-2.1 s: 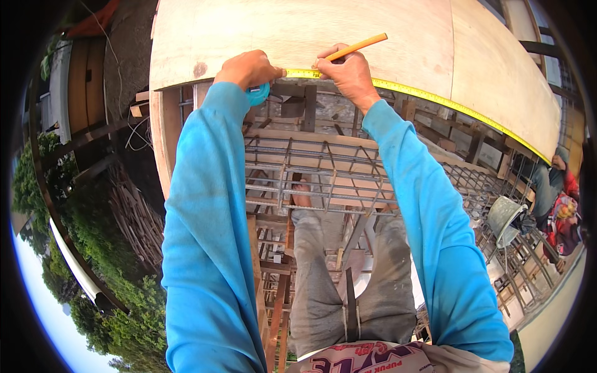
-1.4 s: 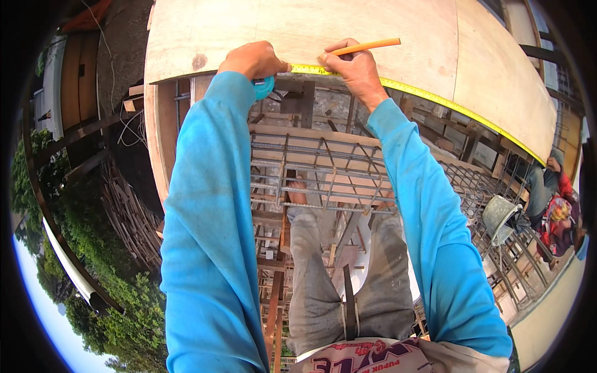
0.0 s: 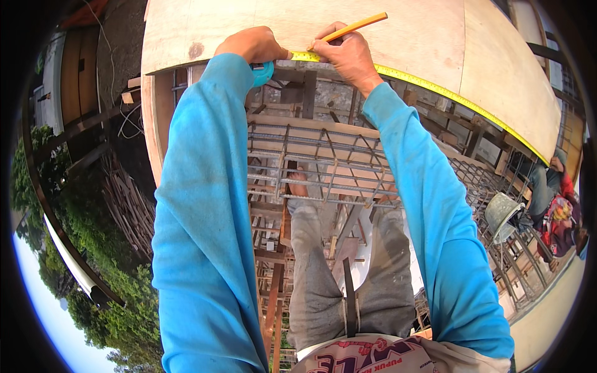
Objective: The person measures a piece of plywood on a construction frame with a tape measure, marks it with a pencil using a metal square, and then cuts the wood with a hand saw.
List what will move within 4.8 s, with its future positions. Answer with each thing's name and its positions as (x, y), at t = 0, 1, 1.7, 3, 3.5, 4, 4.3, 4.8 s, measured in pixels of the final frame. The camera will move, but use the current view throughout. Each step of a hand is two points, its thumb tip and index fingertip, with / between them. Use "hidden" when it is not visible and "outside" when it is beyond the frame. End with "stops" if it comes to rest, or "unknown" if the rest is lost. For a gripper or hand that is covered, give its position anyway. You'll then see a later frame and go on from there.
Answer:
turquoise tape measure with yellow blade: (262, 73) (264, 72) (263, 72) (260, 71) (257, 70) (238, 83) (253, 153) (275, 158)
orange carpenter pencil: (353, 27) (362, 25) (361, 29) (363, 33) (354, 29) (380, 101) (414, 155) (430, 135)
left hand: (289, 58)/(270, 54) (287, 53)/(269, 59) (288, 54)/(269, 60) (287, 54)/(267, 59) (286, 53)/(266, 59) (278, 64)/(256, 72) (284, 127)/(265, 137) (301, 134)/(283, 148)
right hand: (315, 46)/(318, 44) (325, 41)/(327, 39) (323, 47)/(328, 46) (321, 48)/(327, 45) (322, 44)/(330, 45) (366, 72)/(359, 63) (402, 129)/(397, 129) (421, 113)/(403, 108)

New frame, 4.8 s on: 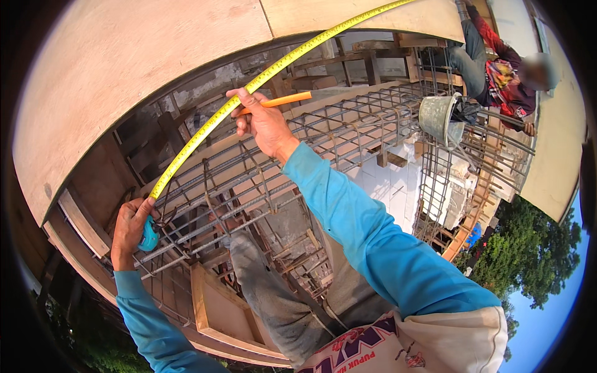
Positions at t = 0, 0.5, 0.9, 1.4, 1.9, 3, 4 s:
turquoise tape measure with yellow blade: (148, 235) (129, 255) (110, 282) (123, 267) (137, 232) hidden (135, 210)
orange carpenter pencil: (278, 102) (257, 138) (226, 165) (204, 142) (217, 153) (187, 163) (184, 167)
left hand: (153, 198)/(153, 219) (134, 222)/(133, 238) (107, 252)/(103, 260) (115, 238)/(113, 242) (125, 213)/(123, 214) (133, 207)/(133, 209) (133, 190)/(130, 191)
right hand: (246, 89)/(230, 97) (223, 136)/(212, 146) (202, 172)/(201, 186) (186, 162)/(191, 177) (211, 157)/(208, 154) (188, 167)/(188, 166) (187, 166)/(189, 162)

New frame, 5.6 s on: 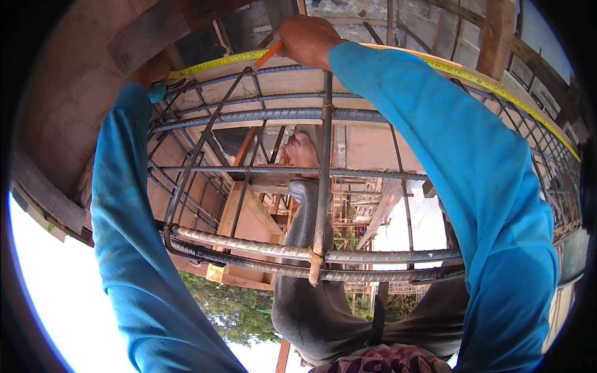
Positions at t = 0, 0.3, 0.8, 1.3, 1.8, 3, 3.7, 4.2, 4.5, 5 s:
turquoise tape measure with yellow blade: (158, 91) (169, 89) (171, 88) (144, 106) (88, 263) hidden hidden hidden hidden hidden
orange carpenter pencil: (268, 55) (279, 54) (279, 54) (250, 48) (274, 135) hidden hidden hidden hidden hidden
left hand: (163, 58)/(167, 46) (176, 57)/(175, 49) (174, 61)/(172, 54) (145, 71)/(143, 62) (61, 220)/(58, 216) unknown
right hand: (280, 51)/(283, 44) (288, 46)/(293, 42) (291, 46)/(292, 42) (267, 53)/(270, 46) (234, 146)/(247, 124) unknown

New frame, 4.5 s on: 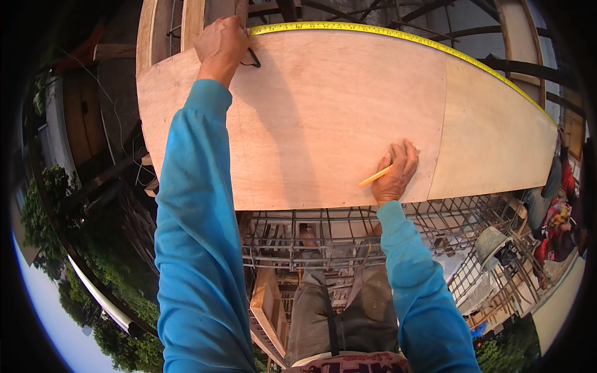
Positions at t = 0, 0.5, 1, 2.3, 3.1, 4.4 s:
turquoise tape measure with yellow blade: (233, 45) (227, 46) (236, 32) (235, 38) (234, 51) (237, 49)
orange carpenter pencil: (377, 175) (376, 174) (310, 47) (356, 19) hidden (340, 129)
left hand: (246, 31)/(237, 30) (245, 36)/(234, 34) (248, 29)/(235, 23) (241, 27)/(235, 25) (250, 43)/(238, 33) (242, 44)/(231, 44)
right hand: (388, 156)/(396, 144) (387, 155)/(397, 143) (344, 13)/(314, 23) (300, 19)/(308, 22) (299, 19)/(307, 21) (329, 98)/(327, 90)

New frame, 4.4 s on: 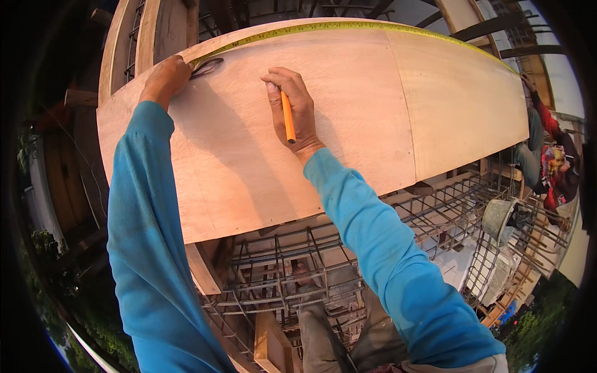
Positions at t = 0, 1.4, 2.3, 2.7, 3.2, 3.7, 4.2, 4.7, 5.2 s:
turquoise tape measure with yellow blade: (182, 73) outside outside (413, 364) (471, 295) (514, 231) (510, 228) stops
orange carpenter pencil: (287, 117) (410, 308) (384, 357) (426, 348) (468, 293) (482, 254) (488, 227) (503, 223) (520, 223)
left hand: (185, 66)/(177, 70) (362, 372)/(349, 363) (343, 367)/(337, 354) (277, 333)/(268, 322) (287, 340)/(278, 332) (376, 330)/(365, 321) (374, 336)/(363, 329) (355, 345)/(344, 339) (401, 319)/(391, 311)
right hand: (267, 85)/(263, 78) (391, 312)/(383, 310) outside/(358, 362) (412, 354)/(399, 344) (468, 286)/(457, 281) (505, 227)/(503, 232) (492, 232)/(493, 233) (505, 228)/(506, 228) (516, 234)/(517, 232)

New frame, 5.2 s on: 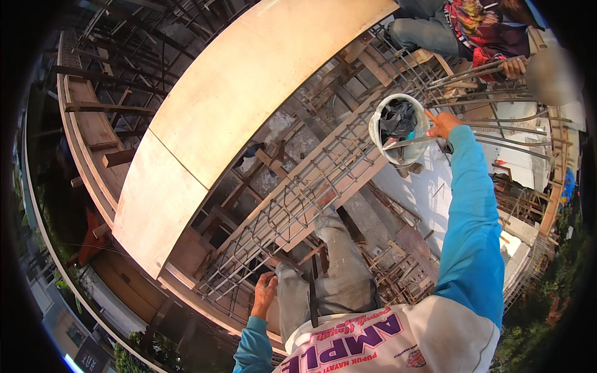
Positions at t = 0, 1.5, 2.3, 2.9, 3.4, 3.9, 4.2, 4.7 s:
orange carpenter pencil: (431, 117) (184, 189) (187, 193) (188, 197) (190, 197) stops
metal try square: (407, 142) (176, 309) (137, 240) (142, 242) stops
left hand: (278, 277)/(275, 272) (185, 305)/(188, 307) (151, 247)/(147, 251) (153, 251)/(149, 253) stops
right hand: (429, 136)/(438, 129) (176, 185)/(172, 178) (178, 186)/(173, 178) (179, 187)/(174, 180) (183, 186)/(177, 179) stops

